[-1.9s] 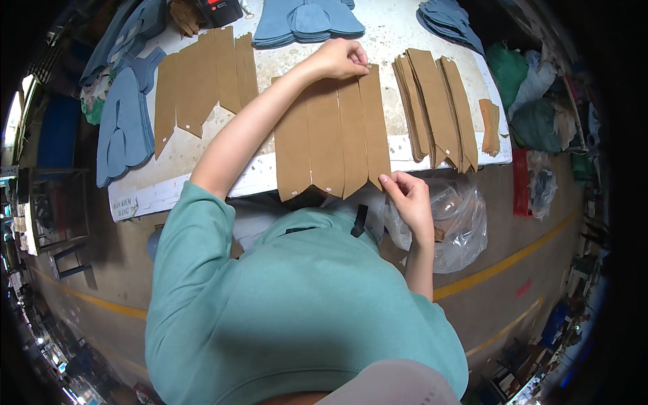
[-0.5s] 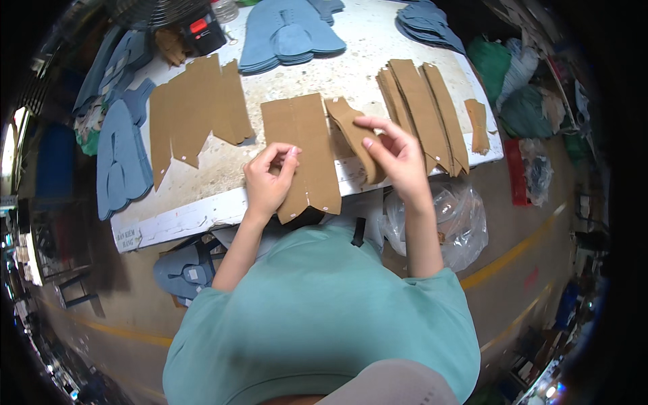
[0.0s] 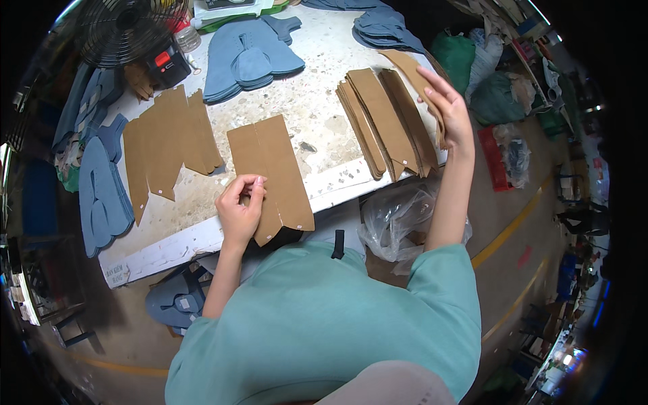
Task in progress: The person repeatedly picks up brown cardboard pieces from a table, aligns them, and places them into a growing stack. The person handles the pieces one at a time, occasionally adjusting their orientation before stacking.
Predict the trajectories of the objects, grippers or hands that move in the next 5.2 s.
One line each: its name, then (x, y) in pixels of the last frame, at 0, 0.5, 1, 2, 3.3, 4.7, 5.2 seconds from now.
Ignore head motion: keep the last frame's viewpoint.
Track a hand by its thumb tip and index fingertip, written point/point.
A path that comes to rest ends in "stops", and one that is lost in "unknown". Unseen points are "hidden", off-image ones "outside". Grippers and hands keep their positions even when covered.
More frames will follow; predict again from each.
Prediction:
brown pointed strip: (248, 162) (248, 162) (248, 162) (248, 162) (254, 210) hidden hidden
brown pointed strip: (283, 172) (283, 172) (283, 172) (283, 172) (260, 197) (381, 116) (380, 117)
brown pointed strip: (423, 86) (411, 114) (405, 114) stops
left hand: (259, 180)/(260, 181) (258, 180)/(259, 181) (259, 180)/(261, 181) (242, 207)/(227, 184) (258, 222)/(255, 205) (287, 218)/(293, 208) (265, 210)/(274, 200)
right hand: (422, 91)/(416, 73) (423, 128)/(418, 111) (408, 104)/(416, 86) (309, 182)/(310, 141) (282, 205)/(274, 173) (400, 129)/(396, 106) (407, 150)/(411, 149)

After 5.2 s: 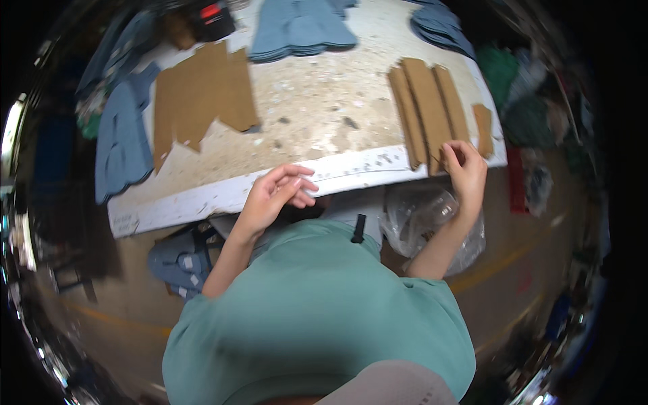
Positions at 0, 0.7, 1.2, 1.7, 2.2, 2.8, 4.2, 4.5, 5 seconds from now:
brown pointed strip: hidden (184, 102) (213, 144) (259, 171) (321, 117) (324, 120) (303, 135) (300, 160) (300, 160)
brown pointed strip: (164, 113) (164, 113) (164, 113) (164, 113) (167, 110) (160, 116) (283, 153) stops
brown pointed strip: hidden hidden hidden hidden hidden hidden hidden (205, 82) (196, 92)
left hand: (296, 178)/(306, 170) (203, 147)/(195, 143) (226, 188)/(225, 185) (171, 151)/(165, 143) (164, 122)/(153, 126) (145, 108)/(142, 104) (259, 142)/(251, 127) (212, 123)/(200, 111) (191, 131)/(186, 132)
right hand: (445, 148)/(449, 148) (302, 140)/(301, 137) (245, 148)/(237, 135) (270, 154)/(250, 129) (341, 119)/(336, 93) (347, 128)/(341, 107) (325, 127)/(322, 110) (244, 117)/(241, 109) (223, 127)/(215, 121)

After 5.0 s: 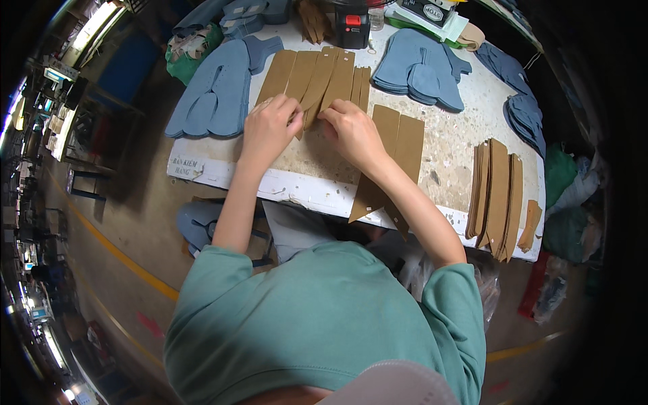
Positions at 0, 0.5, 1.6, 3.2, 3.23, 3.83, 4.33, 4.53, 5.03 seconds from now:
brown pointed strip: (318, 86) (299, 153) (418, 149) (422, 196) stops
brown pointed strip: (340, 83) (323, 155) (464, 178) (450, 184) stops
narrow brown strip: hidden (356, 97) (356, 97) (356, 97) (358, 94) (357, 118) (370, 180) (370, 180) (372, 172)
narrow brown strip: hidden (365, 98) (365, 98) (365, 98) (366, 94) (368, 122) (382, 180) stops
left hand: (299, 118)/(293, 116) (293, 177)/(283, 168) (409, 151)/(421, 121) (345, 132)/(344, 123) (348, 138)/(348, 128) (369, 155)/(369, 150) (364, 213)/(369, 204) (360, 133)/(356, 127) (377, 125)/(373, 121)
right hand: (329, 129)/(324, 120) (329, 179)/(328, 151) (469, 171)/(477, 143) (370, 140)/(370, 130) (364, 141)/(363, 130) (406, 154)/(411, 150) (403, 215)/(402, 210) (415, 156)/(413, 151) (390, 131)/(391, 128)

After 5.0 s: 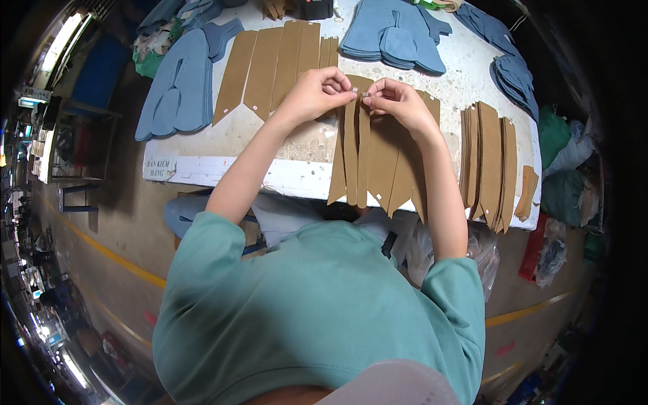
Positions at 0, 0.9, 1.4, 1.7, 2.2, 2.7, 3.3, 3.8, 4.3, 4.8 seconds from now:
brown pointed strip: (406, 167) (406, 167) (406, 167) (406, 167) (406, 167) (406, 167) (406, 167) (408, 157) (409, 147) hidden
brown pointed strip: (420, 182) (420, 182) (420, 182) (420, 182) (420, 182) (420, 182) (432, 142) (407, 148) (412, 148) (515, 175)
narrow brown strip: (350, 147) (347, 137) (476, 89) (489, 146) (465, 155) hidden hidden hidden hidden hidden
narrow brown strip: (363, 150) (358, 137) (481, 89) (493, 146) (470, 155) stops
left hand: (350, 96)/(345, 92) (355, 76)/(359, 79) (455, 105)/(453, 129) (475, 185)/(469, 205) (473, 198)/(468, 220) (406, 145)/(408, 136) (391, 175)/(393, 147) (391, 177)/(391, 147) (386, 172)/(392, 155) (377, 173)/(387, 165)
right hand: (365, 102)/(367, 98) (364, 87)/(364, 80) (510, 78)/(509, 70) (517, 99)/(513, 93) (471, 108)/(472, 102) (448, 172)/(456, 144) (429, 162)/(434, 141) (417, 169)/(426, 145) (419, 156)/(421, 131) (522, 175)/(522, 158)

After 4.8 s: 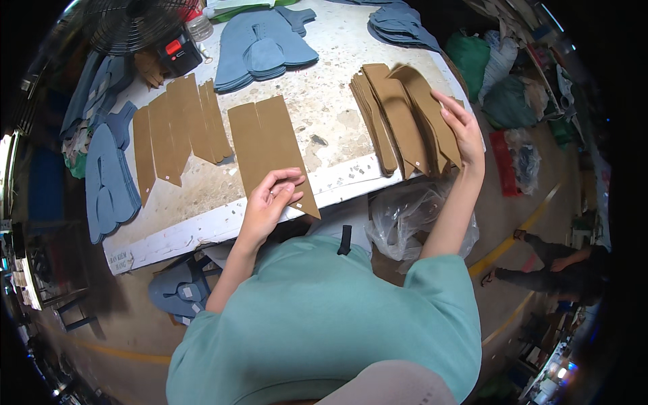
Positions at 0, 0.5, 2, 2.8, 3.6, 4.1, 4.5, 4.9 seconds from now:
brown pointed strip: (281, 147) (281, 147) (262, 173) (376, 103) (397, 113) stops
brown pointed strip: (250, 150) (250, 150) (252, 195) (373, 108) hidden hidden hidden hidden
left hand: (291, 185)/(298, 172) (277, 185)/(284, 174) (259, 204)/(266, 193) unknown
right hand: (440, 110)/(432, 94) (440, 122)/(435, 111) (282, 195)/(272, 169) (401, 108)/(389, 89) (316, 115)/(302, 102) (171, 174)/(166, 165) (174, 169)/(165, 161) (166, 155)/(161, 155)

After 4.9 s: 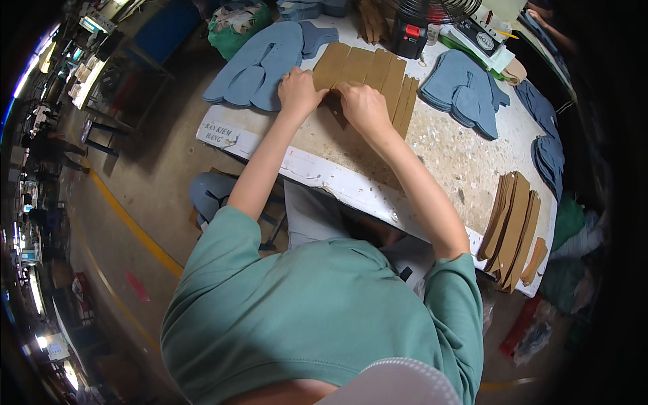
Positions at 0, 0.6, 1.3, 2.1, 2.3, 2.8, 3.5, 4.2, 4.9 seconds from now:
brown pointed strip: (351, 73) (346, 156) (360, 147) (437, 179) (438, 183) (437, 185) (441, 172) stops
brown pointed strip: (328, 67) (328, 70) (327, 130) (416, 158) (413, 165) (417, 150) stops
brown pointed strip: (377, 73) (377, 73) (377, 73) (377, 73) (377, 73) (377, 73) (375, 82) (348, 144) (337, 135)
brown pointed strip: (393, 86) (393, 86) (393, 86) (393, 86) (393, 86) (393, 86) (394, 83) (371, 145) (369, 141)
left hand: (324, 92)/(309, 80) (315, 93)/(314, 93) (324, 130)/(316, 103) (390, 177)/(399, 157) (387, 187)/(394, 167) (382, 165)/(387, 150) (349, 107)/(349, 103) (341, 146)/(336, 122) (327, 136)/(332, 133)
right hand: (345, 97)/(338, 93) (353, 151)/(366, 117) (375, 155)/(371, 130) (438, 199)/(444, 182) (440, 205)/(445, 187) (449, 180)/(456, 162) (377, 121)/(379, 114) (383, 162)/(393, 136) (360, 166)/(375, 137)

